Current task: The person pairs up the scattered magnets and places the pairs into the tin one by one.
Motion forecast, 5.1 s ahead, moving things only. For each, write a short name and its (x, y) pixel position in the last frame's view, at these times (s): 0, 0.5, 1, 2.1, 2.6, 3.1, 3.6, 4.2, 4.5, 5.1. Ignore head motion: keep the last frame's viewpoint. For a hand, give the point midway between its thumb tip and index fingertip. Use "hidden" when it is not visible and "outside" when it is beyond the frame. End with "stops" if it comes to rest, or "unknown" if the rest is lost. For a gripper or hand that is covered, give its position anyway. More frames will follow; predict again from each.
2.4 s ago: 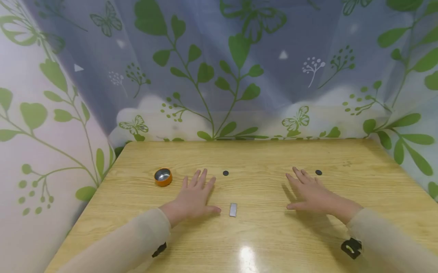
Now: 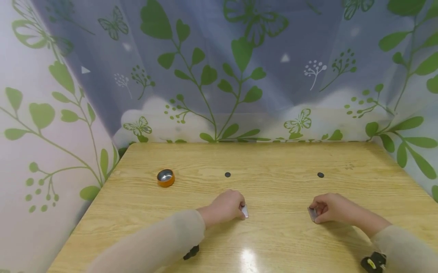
silver rectangular magnet: (245, 212) (251, 213) (256, 215) (266, 215) (271, 216) (276, 216) (282, 216) (284, 215) stops
silver rectangular magnet: (313, 214) (308, 214) (305, 214) (299, 215) (295, 214) stops
left hand: (243, 211) (248, 212) (253, 212) (262, 214) (266, 215) (271, 215) (276, 214) (277, 213) (266, 208) (220, 192)
right hand: (307, 213) (303, 213) (301, 212) (294, 212) (290, 212) stops

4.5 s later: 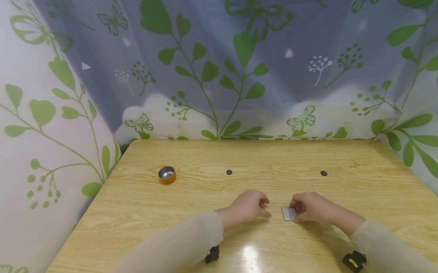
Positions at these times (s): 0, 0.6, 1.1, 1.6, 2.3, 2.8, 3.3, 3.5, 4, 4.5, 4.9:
small orange round tin: (167, 175) (167, 175) (167, 174) (175, 173) (182, 173) stops
silver rectangular magnet: (286, 214) (287, 212) (289, 212) (289, 210) (289, 209) (289, 205) (277, 199) (271, 197) (263, 193) (254, 190) (245, 187)
silver rectangular magnet: (292, 214) (294, 213) (296, 212) (296, 210) (296, 210) (296, 207) (284, 202) (278, 199) (269, 196) (260, 193) (251, 190)
left hand: (267, 206) (221, 190) (172, 167) (178, 169) (185, 170) stops
right hand: (288, 212) (290, 211) (291, 210) (290, 210) (290, 205) (291, 200) (281, 194) (276, 192) (268, 188) (261, 186) (252, 183)

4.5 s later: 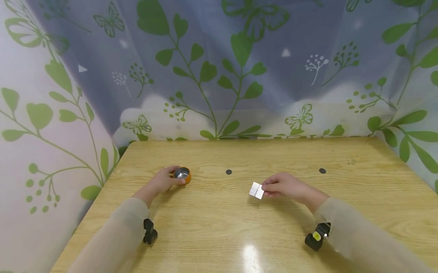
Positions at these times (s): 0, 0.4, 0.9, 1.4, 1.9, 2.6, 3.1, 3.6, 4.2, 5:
silver rectangular magnet: (254, 190) (245, 187) (234, 183) (223, 176) (211, 172) (193, 168) (181, 168) (179, 175) stops
silver rectangular magnet: (260, 192) (251, 189) (240, 185) (228, 179) (216, 174) (197, 165) (185, 165) (182, 172) (185, 175) (185, 175)
right hand: (260, 185) (251, 182) (241, 178) (231, 173) (219, 169) (201, 163) (190, 165) (187, 169) (189, 171) (234, 169)

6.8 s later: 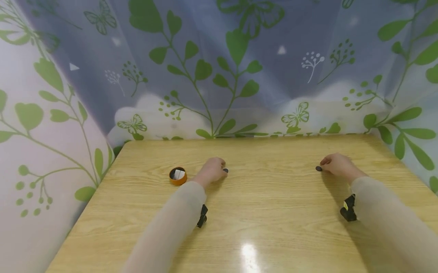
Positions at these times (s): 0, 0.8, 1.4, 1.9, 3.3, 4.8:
black round magnet: (226, 171) (229, 172) (235, 173) (240, 173) (260, 172) (282, 171)
black round magnet: (319, 168) (306, 171) (294, 171) (284, 171) stops
left hand: (226, 167) (229, 171) (233, 172) (239, 172) (258, 171) (279, 170)
right hand: (316, 165) (302, 168) (290, 170) (283, 169) stops

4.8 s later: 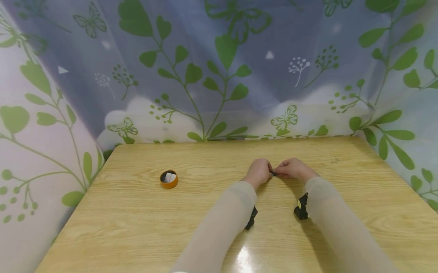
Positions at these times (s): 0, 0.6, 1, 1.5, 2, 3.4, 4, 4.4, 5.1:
black round magnet: (272, 173) (275, 173) (275, 173) (275, 173) (275, 173) (269, 169) (257, 169) (250, 169) (236, 170)
black round magnet: (274, 173) (275, 172) (275, 172) (275, 172) (275, 172) (269, 168) (258, 168) (250, 168) (236, 169)
left hand: (269, 172) (249, 173) (224, 177) (191, 174) (168, 168) (169, 174) stops
right hand: (272, 170) (273, 170) (273, 170) (273, 171) (270, 171) (266, 168) (255, 167) (247, 167) (235, 169)

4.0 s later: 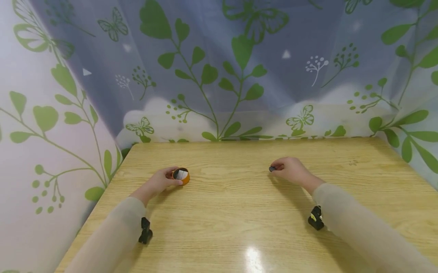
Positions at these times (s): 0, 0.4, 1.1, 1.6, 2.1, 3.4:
black round magnet: (272, 169) (264, 169) (250, 170) (238, 170) (226, 172) hidden
black round magnet: (272, 168) (264, 168) (250, 169) (238, 169) (227, 171) hidden
right hand: (269, 168) (261, 168) (249, 168) (237, 169) (226, 170) unknown

